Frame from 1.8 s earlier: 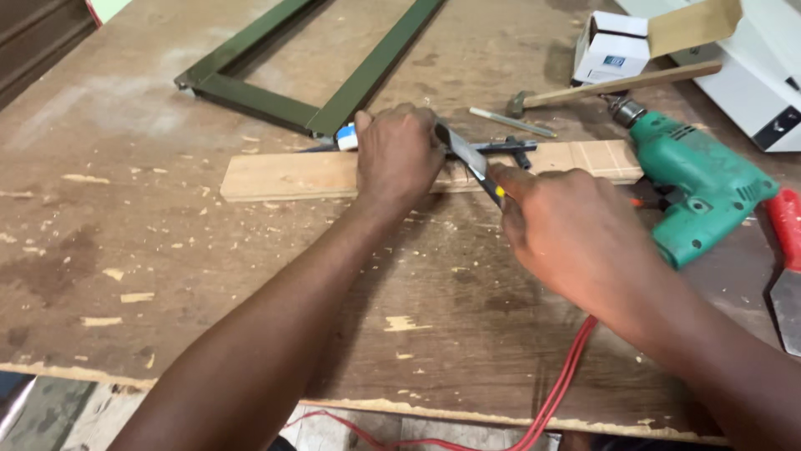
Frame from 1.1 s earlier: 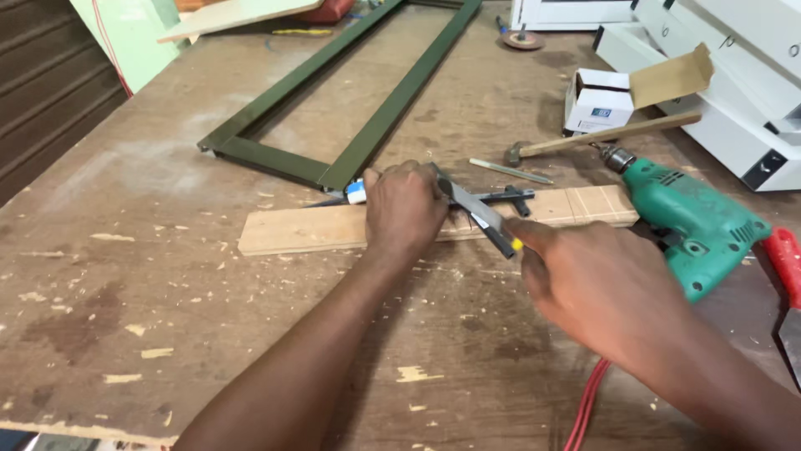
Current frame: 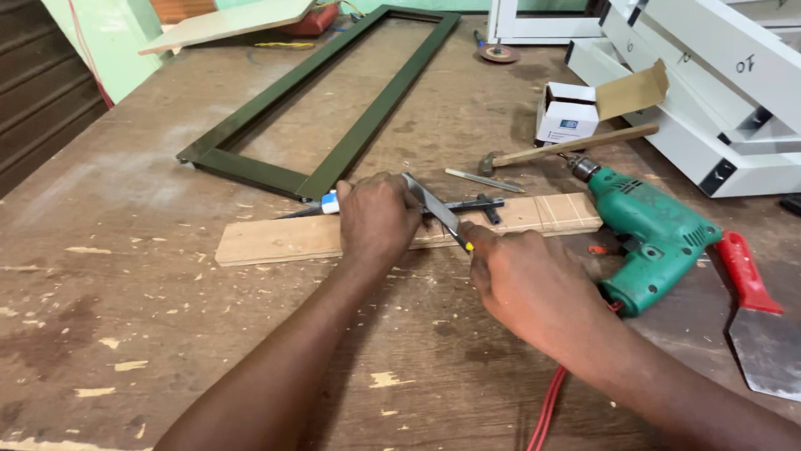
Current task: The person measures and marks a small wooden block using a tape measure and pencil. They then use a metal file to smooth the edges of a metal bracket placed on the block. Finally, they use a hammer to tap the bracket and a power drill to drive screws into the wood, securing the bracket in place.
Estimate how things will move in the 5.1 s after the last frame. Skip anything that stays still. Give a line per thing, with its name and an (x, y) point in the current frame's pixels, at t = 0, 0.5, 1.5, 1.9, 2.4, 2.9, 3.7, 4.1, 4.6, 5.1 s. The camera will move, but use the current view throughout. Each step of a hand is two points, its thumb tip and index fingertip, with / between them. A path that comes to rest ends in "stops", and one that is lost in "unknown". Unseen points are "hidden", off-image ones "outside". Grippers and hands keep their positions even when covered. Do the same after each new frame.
metal file with yellow and black handle: (453, 225) (472, 244) (468, 228) (479, 233) (466, 235) (473, 241) (479, 229) (467, 218) (468, 228) (475, 208)
black cross-shaped metal bracket: (439, 209) (449, 206) (457, 205) (457, 204) (455, 204) (457, 204) (452, 202) (447, 207) (435, 213) (433, 213)
left hand: (408, 204)/(409, 203) (421, 204)/(414, 198) (425, 196)/(425, 193) (432, 200)/(428, 195) (427, 196)/(425, 194) (427, 198)/(424, 195) (425, 198)/(421, 194) (426, 200)/(420, 197) (412, 205)/(407, 204) (404, 212)/(400, 209)
right hand: (488, 271)/(474, 231) (499, 289)/(487, 254) (489, 271)/(479, 235) (493, 270)/(491, 234) (484, 276)/(477, 233) (493, 282)/(488, 247) (504, 277)/(494, 245) (495, 266)/(472, 222) (507, 280)/(489, 244) (507, 253)/(491, 231)

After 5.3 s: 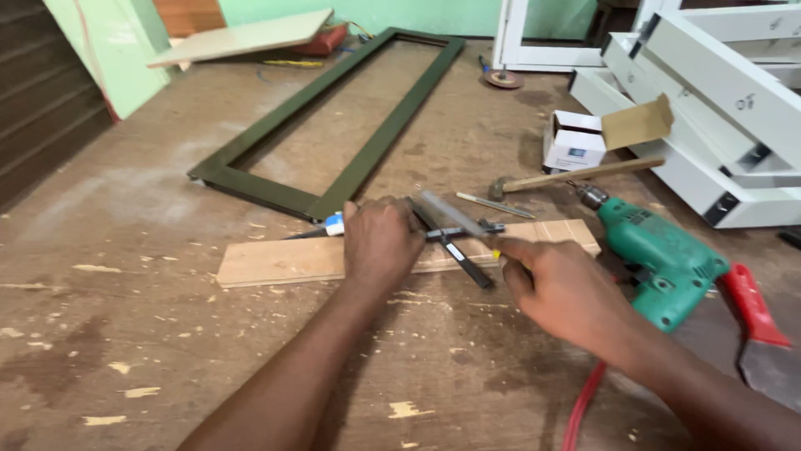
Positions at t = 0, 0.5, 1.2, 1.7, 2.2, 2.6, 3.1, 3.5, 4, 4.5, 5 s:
metal file with yellow and black handle: (478, 233) (484, 236) (493, 224) (459, 225) (452, 227) (460, 228) (476, 220) (486, 207) (472, 235) stops
left hand: (414, 231)/(409, 228) (412, 229)/(411, 225) (421, 232)/(422, 199) (418, 228)/(413, 216) (416, 228)/(413, 219) (415, 227)/(411, 222) (416, 230)/(414, 224) stops
right hand: (501, 271)/(488, 245) (513, 268)/(496, 242) (510, 257)/(515, 219) (478, 282)/(494, 248) (465, 282)/(480, 263) (473, 279)/(476, 266) (478, 280)/(481, 273) (489, 244)/(485, 237) (500, 275)/(479, 227) (501, 277)/(476, 236) (502, 274)/(478, 235)

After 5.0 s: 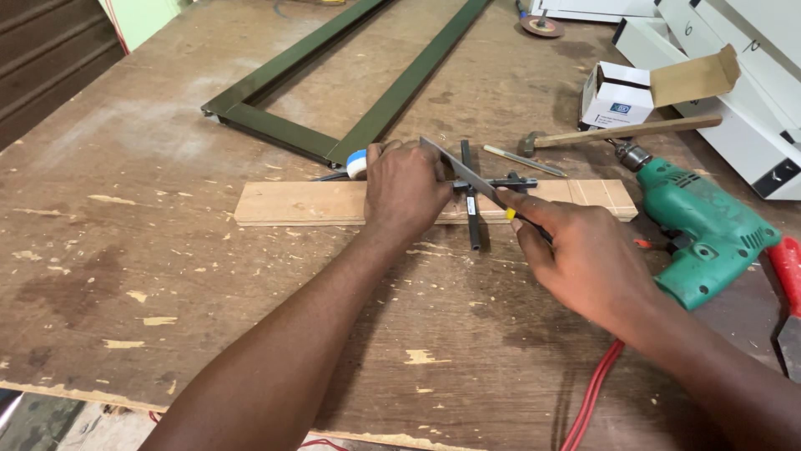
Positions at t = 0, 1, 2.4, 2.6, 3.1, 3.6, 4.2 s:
metal file with yellow and black handle: (494, 197) (521, 226) (504, 203) (504, 196) (527, 228) (516, 218) (516, 225)
black cross-shaped metal bracket: (469, 185) (480, 183) (490, 194) (496, 193) (499, 195) (500, 198) (495, 193)
left hand: (441, 185)/(437, 181) (456, 173)/(452, 177) (465, 188)/(463, 181) (471, 183)/(467, 178) (474, 183)/(474, 174) (472, 186)/(472, 178) (467, 182)/(468, 175)
right hand: (525, 233)/(503, 191) (538, 283)/(534, 226) (524, 257)/(508, 204) (525, 252)/(514, 202) (548, 282)/(542, 227) (530, 277)/(523, 216) (538, 281)/(526, 222)

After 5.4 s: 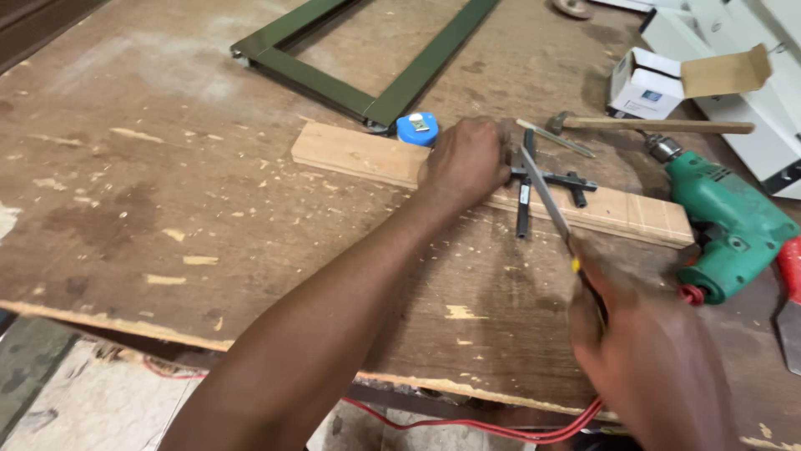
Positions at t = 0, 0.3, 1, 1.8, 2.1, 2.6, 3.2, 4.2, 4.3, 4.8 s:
metal file with yellow and black handle: (563, 232) (559, 227) (537, 180) (544, 202) (541, 198) (545, 193) (623, 263) (540, 198) (544, 207) (549, 225)
right hand: (570, 277)/(571, 218) (562, 270)/(558, 205) (550, 228)/(548, 188) (545, 253)/(546, 196) (554, 259)/(552, 214) (561, 252)/(557, 203) (644, 342)/(639, 279) (553, 253)/(549, 205) (559, 263)/(558, 214) (553, 275)/(553, 222)

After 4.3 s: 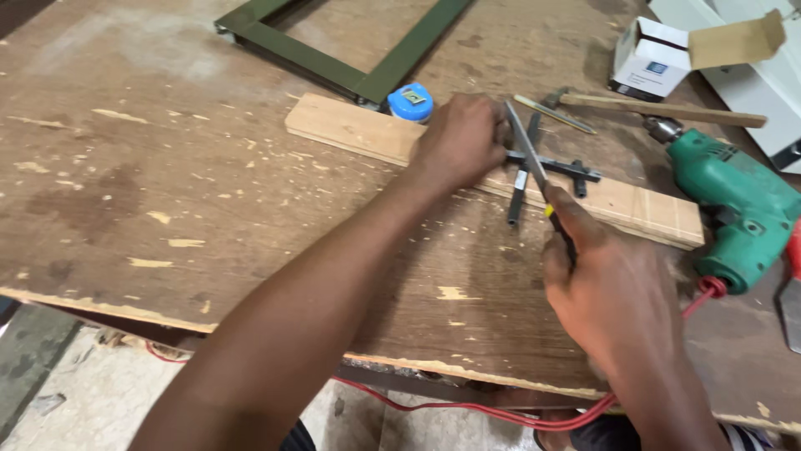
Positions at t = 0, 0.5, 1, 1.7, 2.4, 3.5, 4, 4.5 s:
metal file with yellow and black handle: (542, 185) (546, 203) (538, 182) (550, 218) (535, 182) (534, 166) (551, 208) (627, 267)
right hand: (556, 242)/(556, 192) (550, 254)/(551, 200) (537, 229)/(541, 178) (559, 282)/(564, 226) (542, 243)/(545, 187) (540, 223)/(542, 176) (566, 275)/(566, 221) (643, 342)/(647, 272)

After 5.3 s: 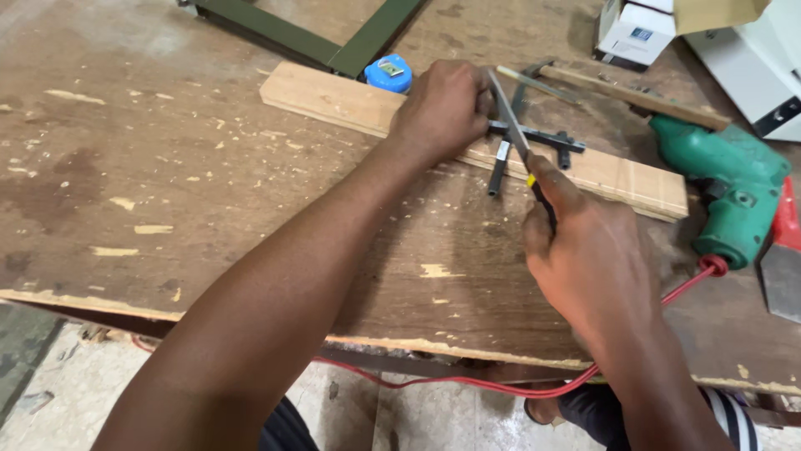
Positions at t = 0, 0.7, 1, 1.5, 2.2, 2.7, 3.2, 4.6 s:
metal file with yellow and black handle: (526, 158) (570, 245) (585, 213) (533, 176) (530, 182) (571, 222) (544, 200) (527, 167)
left hand: (478, 105)/(480, 104) (464, 102)/(462, 103) (456, 104)/(457, 106) (459, 102)/(457, 107) (463, 100)/(459, 101) (458, 100)/(455, 104) (457, 101)/(455, 107) (465, 106)/(465, 106)
right hand: (538, 217)/(535, 165) (583, 307)/(583, 235) (606, 291)/(610, 226) (547, 227)/(541, 167) (544, 242)/(542, 188) (579, 278)/(579, 210) (559, 262)/(557, 201) (530, 217)/(525, 159)

